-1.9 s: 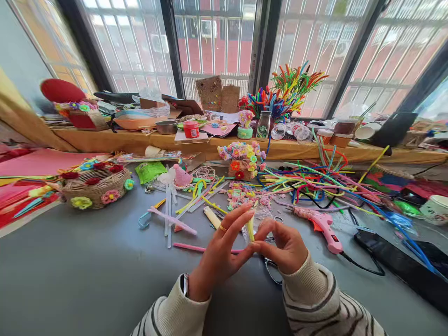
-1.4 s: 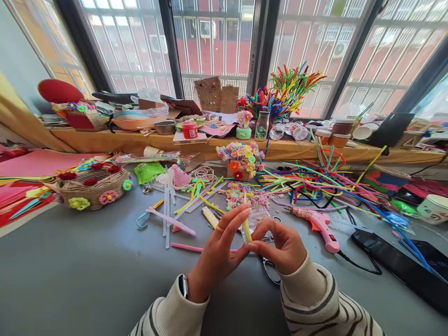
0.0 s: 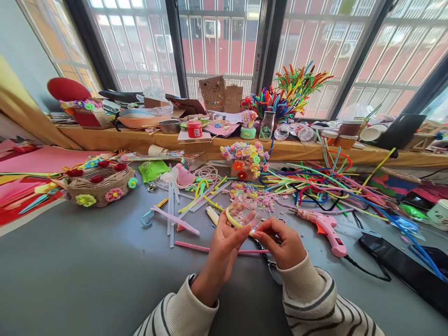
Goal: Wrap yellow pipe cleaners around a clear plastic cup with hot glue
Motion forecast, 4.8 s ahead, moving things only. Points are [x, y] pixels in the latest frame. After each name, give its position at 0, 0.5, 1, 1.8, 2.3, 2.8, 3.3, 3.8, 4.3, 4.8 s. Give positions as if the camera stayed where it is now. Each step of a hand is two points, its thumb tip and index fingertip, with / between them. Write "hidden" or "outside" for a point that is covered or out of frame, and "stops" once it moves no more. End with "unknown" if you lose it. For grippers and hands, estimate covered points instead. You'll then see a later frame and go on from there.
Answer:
clear plastic cup: [242, 214] [246, 216] [245, 217] [193, 197] [227, 207] [208, 202] [171, 188] [166, 190] stops
yellow pipe cleaner: [233, 222] [237, 224] [235, 228] [266, 225] [272, 224] [276, 215] [236, 188] stops
large black-handled scissors: [267, 257] [267, 257] [267, 257] [267, 257] [267, 257] [267, 257] [267, 257] [262, 240] [260, 238] [244, 214]
pink pipe cleaner: [238, 252] [238, 252] [238, 252] [238, 252] [238, 252] [238, 252] [238, 252] [238, 252] [238, 252] [233, 227]
left hand: [250, 224]/[236, 199] [253, 227]/[242, 206] [248, 224]/[245, 204] [185, 198]/[197, 189] [213, 215]/[227, 198] [203, 203]/[208, 188] [160, 199]/[179, 187] [152, 199]/[179, 187] stops
right hand: [254, 232]/[259, 238] [258, 233]/[257, 214] [258, 234]/[259, 212] [267, 225]/[264, 227] [270, 226]/[265, 227] [298, 222]/[296, 225] [301, 223]/[302, 230] [272, 258]/[269, 249] [278, 260]/[269, 249] [260, 220]/[255, 222]

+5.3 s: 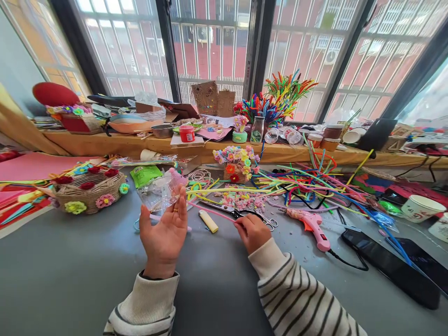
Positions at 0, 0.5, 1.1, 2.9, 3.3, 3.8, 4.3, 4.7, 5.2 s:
clear plastic cup: [158, 195] [209, 206] [212, 208] [224, 219] [217, 213] [237, 207] [239, 213] stops
yellow pipe cleaner: [230, 190] [256, 204] [270, 252] [254, 249] stops
pink hot glue gun: [311, 222] [311, 222] [311, 222] [316, 210] [310, 207] [298, 211] [293, 214] stops
left hand: [144, 206]/[176, 191] [198, 205]/[212, 197] [204, 206]/[215, 204] [227, 221]/[228, 218] [221, 218]/[218, 207] [243, 215]/[239, 202] [233, 206]/[241, 203] stops
right hand: [237, 222]/[234, 224] [258, 207]/[250, 208] [279, 248]/[273, 249] [315, 211]/[309, 218] [299, 214]/[304, 219] [287, 219]/[300, 230] [285, 225]/[296, 231] stops

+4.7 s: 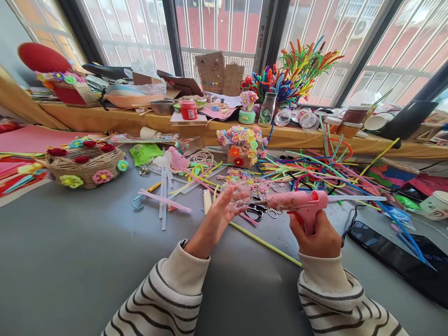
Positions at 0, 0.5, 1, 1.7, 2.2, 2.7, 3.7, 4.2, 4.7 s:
right hand: [293, 214]/[302, 219] [293, 214]/[302, 219] [300, 211]/[307, 217] [299, 213]/[305, 218] [300, 214]/[304, 216] [300, 214]/[304, 220] [303, 214]/[305, 218] [293, 211]/[306, 221] [298, 212]/[308, 221]

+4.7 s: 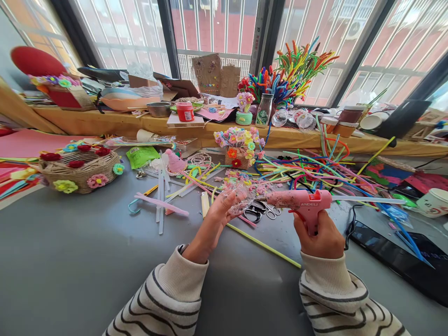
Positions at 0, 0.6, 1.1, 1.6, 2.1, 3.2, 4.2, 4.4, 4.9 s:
clear plastic cup: [237, 198] [238, 198] [237, 199] [238, 197] [238, 198] [196, 184] [201, 184] [204, 186] [232, 204]
yellow pipe cleaner: [255, 240] [255, 240] [255, 240] [255, 240] [255, 240] [255, 240] [281, 189] [342, 164] [297, 208]
pink hot glue gun: [307, 203] [305, 203] [305, 203] [302, 202] [298, 203] [315, 211] [327, 220] stops
left hand: [235, 192]/[239, 187] [235, 192]/[239, 187] [234, 192]/[238, 189] [233, 193]/[238, 190] [232, 194]/[236, 188] [179, 178]/[199, 177] [189, 180]/[199, 178] [189, 181]/[201, 179] [220, 193]/[230, 189]
right hand: [296, 213]/[306, 222] [300, 214]/[305, 223] [300, 213]/[305, 221] [300, 213]/[302, 213] [299, 212]/[300, 211] [309, 214]/[321, 210] [319, 258]/[310, 255] [330, 243]/[326, 245] [277, 207]/[276, 210]

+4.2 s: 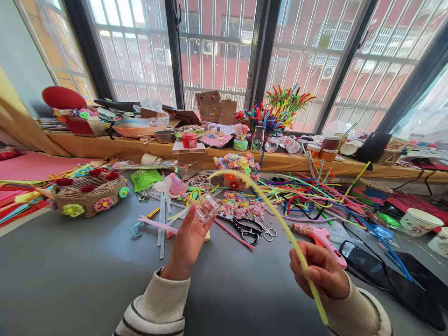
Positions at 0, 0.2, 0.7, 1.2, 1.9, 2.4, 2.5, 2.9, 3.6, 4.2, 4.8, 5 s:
clear plastic cup: [206, 207] [208, 209] [233, 226] [234, 229] [236, 231] stops
yellow pipe cleaner: [276, 212] [320, 191] [291, 229] [287, 235] [284, 237] [285, 236] [285, 236] [285, 236] [286, 236] [285, 236] [283, 236] [280, 234]
left hand: [195, 204]/[204, 201] [196, 204]/[206, 202] [222, 215]/[231, 212] [227, 217]/[229, 215] [237, 238]/[231, 214] [239, 243]/[233, 214] stops
right hand: [311, 274]/[305, 274] [319, 260]/[317, 263] [274, 228]/[273, 231] [267, 233]/[265, 237] [263, 236]/[262, 240] [263, 236]/[262, 241] [263, 236]/[262, 241] [262, 236]/[262, 240] [263, 236]/[262, 240] [262, 237]/[262, 241] [262, 237]/[262, 241] [266, 236]/[265, 240]

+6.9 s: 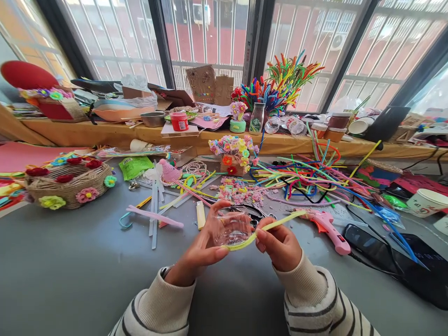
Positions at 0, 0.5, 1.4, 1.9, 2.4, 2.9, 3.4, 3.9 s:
clear plastic cup: [233, 230] [234, 227] [233, 228] [233, 228] [233, 227] [233, 221] [231, 219] [239, 222]
yellow pipe cleaner: [270, 226] [268, 227] [267, 227] [266, 229] [266, 229] [264, 228] [269, 220] [290, 247]
left hand: [226, 253]/[231, 207] [227, 250]/[231, 205] [227, 250]/[231, 204] [227, 251]/[230, 200] [225, 250]/[229, 199] [223, 243]/[230, 205] [214, 214]/[232, 200] [222, 208]/[241, 206]
right hand: [258, 232]/[258, 236] [258, 231]/[257, 234] [258, 231]/[258, 234] [257, 231]/[258, 235] [260, 231]/[259, 234] [264, 227]/[261, 234] [246, 242]/[256, 206] [243, 241]/[255, 214]

